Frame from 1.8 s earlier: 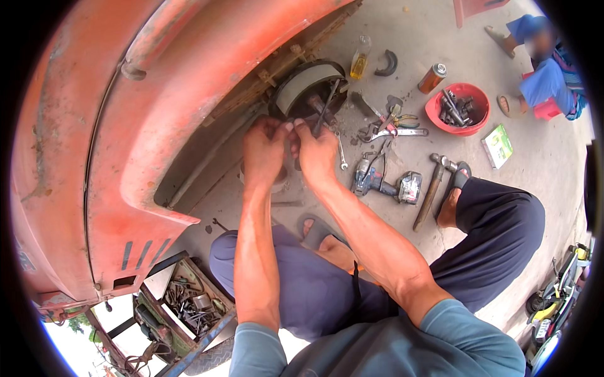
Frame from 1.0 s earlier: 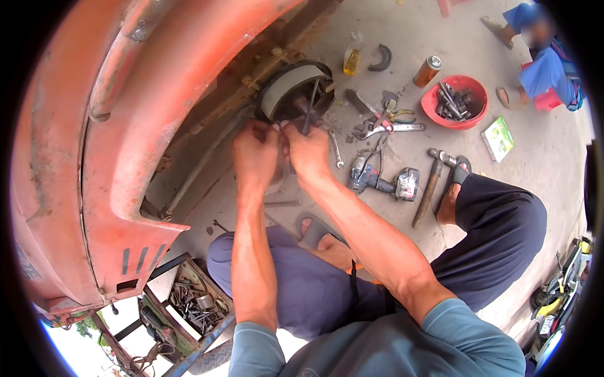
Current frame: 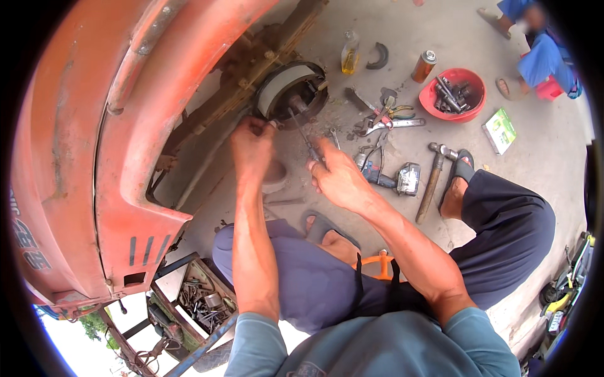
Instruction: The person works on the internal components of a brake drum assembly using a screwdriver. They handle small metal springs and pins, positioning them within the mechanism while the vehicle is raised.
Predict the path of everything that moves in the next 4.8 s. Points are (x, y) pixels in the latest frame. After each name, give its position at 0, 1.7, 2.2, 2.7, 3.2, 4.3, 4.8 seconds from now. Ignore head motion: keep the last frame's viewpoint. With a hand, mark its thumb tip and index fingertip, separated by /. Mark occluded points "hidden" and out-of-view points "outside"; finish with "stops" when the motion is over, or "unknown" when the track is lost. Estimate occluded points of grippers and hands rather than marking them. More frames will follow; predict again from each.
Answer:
black-handled screwdriver: (312, 151) hidden (303, 157) (353, 159) (405, 150) (408, 113) (460, 95)
left hand: (273, 123)/(268, 129) (269, 126)/(264, 127) (272, 126)/(266, 127) (278, 126)/(269, 129) (277, 124)/(269, 127) (341, 174)/(345, 158) (337, 192)/(338, 192)
right hand: (313, 163)/(316, 143) (311, 132)/(307, 125) (314, 168)/(311, 154) (358, 168)/(360, 155) (415, 160)/(412, 146) (399, 135)/(401, 140) (451, 109)/(443, 117)

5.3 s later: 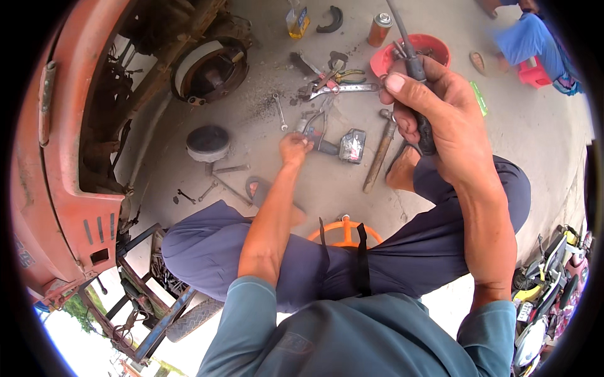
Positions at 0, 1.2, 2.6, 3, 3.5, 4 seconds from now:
black-handled screwdriver: (412, 58) (262, 121) (242, 107) (228, 103) (221, 100) hidden
left hand: (303, 143)/(301, 139) (251, 159)/(249, 148) (204, 99)/(202, 99) stops
right hand: (388, 77)/(386, 82) (270, 159)/(274, 133) (254, 120)/(247, 98) (252, 116)/(229, 101) (240, 115)/(226, 101) (209, 106)/(210, 103)

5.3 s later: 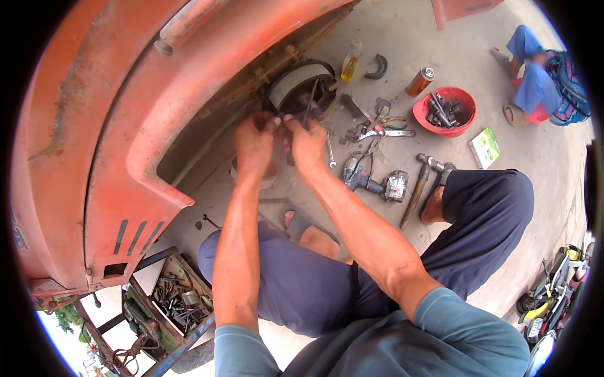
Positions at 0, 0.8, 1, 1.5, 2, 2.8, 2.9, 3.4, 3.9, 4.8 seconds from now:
black-handled screwdriver: (305, 121) (307, 120) (305, 120) (307, 120) (306, 121) (301, 123) (303, 124) (324, 134) (311, 115) hidden
right hand: (288, 116)/(283, 124) (289, 117)/(285, 122) (286, 118)/(282, 124) (286, 117)/(283, 123) (286, 119)/(285, 123) (281, 120)/(280, 127) (283, 123)/(281, 130) (337, 146)/(334, 140) (335, 118)/(329, 117) (321, 116)/(315, 123)

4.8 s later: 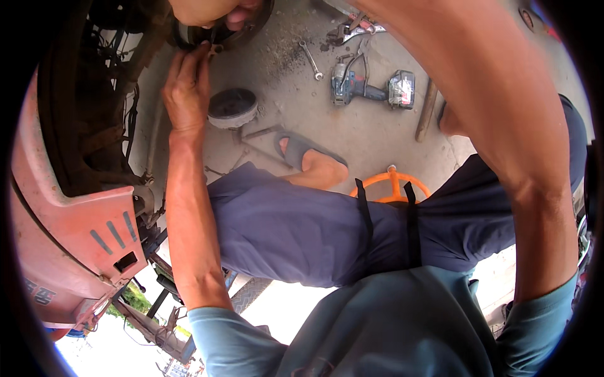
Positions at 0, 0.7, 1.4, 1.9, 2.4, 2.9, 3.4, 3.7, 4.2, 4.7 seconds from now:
black-handled screwdriver: hidden (285, 75) (264, 68) (260, 60) (263, 60) (263, 54) (293, 77) (345, 123) (361, 122) (369, 124)
small metal spring clip: (213, 48) (216, 50) (217, 52) (212, 57) (212, 60) (211, 62) (208, 61) (210, 54) (213, 52) (218, 48)
left hand: (206, 55)/(208, 42) (208, 55)/(206, 51) (217, 58)/(210, 62) (213, 62)/(206, 66) (215, 65)/(206, 74) (216, 66)/(206, 73) (207, 64)/(206, 74) (208, 58)/(200, 67) (211, 57)/(207, 60) (218, 53)/(211, 59)
right hand: (235, 27)/(236, 38) (301, 86)/(297, 72) (283, 84)/(277, 65) (277, 81)/(271, 67) (274, 79)/(266, 71) (276, 74)/(269, 65) (303, 96)/(302, 86) (353, 133)/(350, 123) (367, 133)/(366, 121) (374, 130)/(373, 117)

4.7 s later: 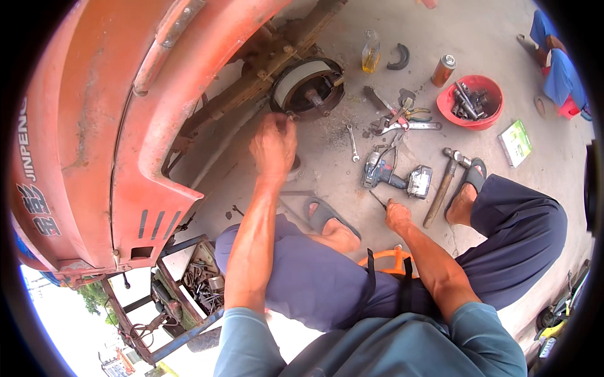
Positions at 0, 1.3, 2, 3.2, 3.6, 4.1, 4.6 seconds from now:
right hand: (390, 212)/(390, 201) (350, 188)/(352, 186) (298, 116)/(295, 120) (295, 118)/(292, 123) stops

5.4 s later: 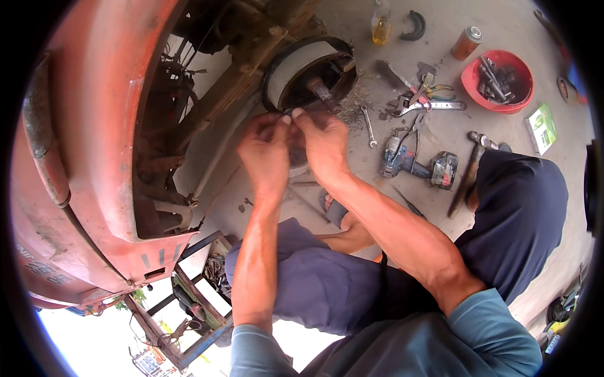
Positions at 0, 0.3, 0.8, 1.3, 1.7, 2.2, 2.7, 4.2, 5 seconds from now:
black-handled screwdriver: (411, 205) (411, 205) (411, 205) (409, 201) (408, 200) (406, 198) (390, 184) hidden (323, 157)
left hand: (284, 119)/(281, 118) (284, 119)/(283, 119) (284, 122)/(282, 120) (279, 125)/(285, 114) stops
right hand: (297, 109)/(292, 117) (297, 111)/(292, 118) (296, 112)/(292, 116) (297, 107)/(293, 114) (340, 137)/(340, 142) (409, 203)/(412, 195) (397, 193)/(397, 183) (316, 137)/(309, 130) (340, 144)/(330, 132)

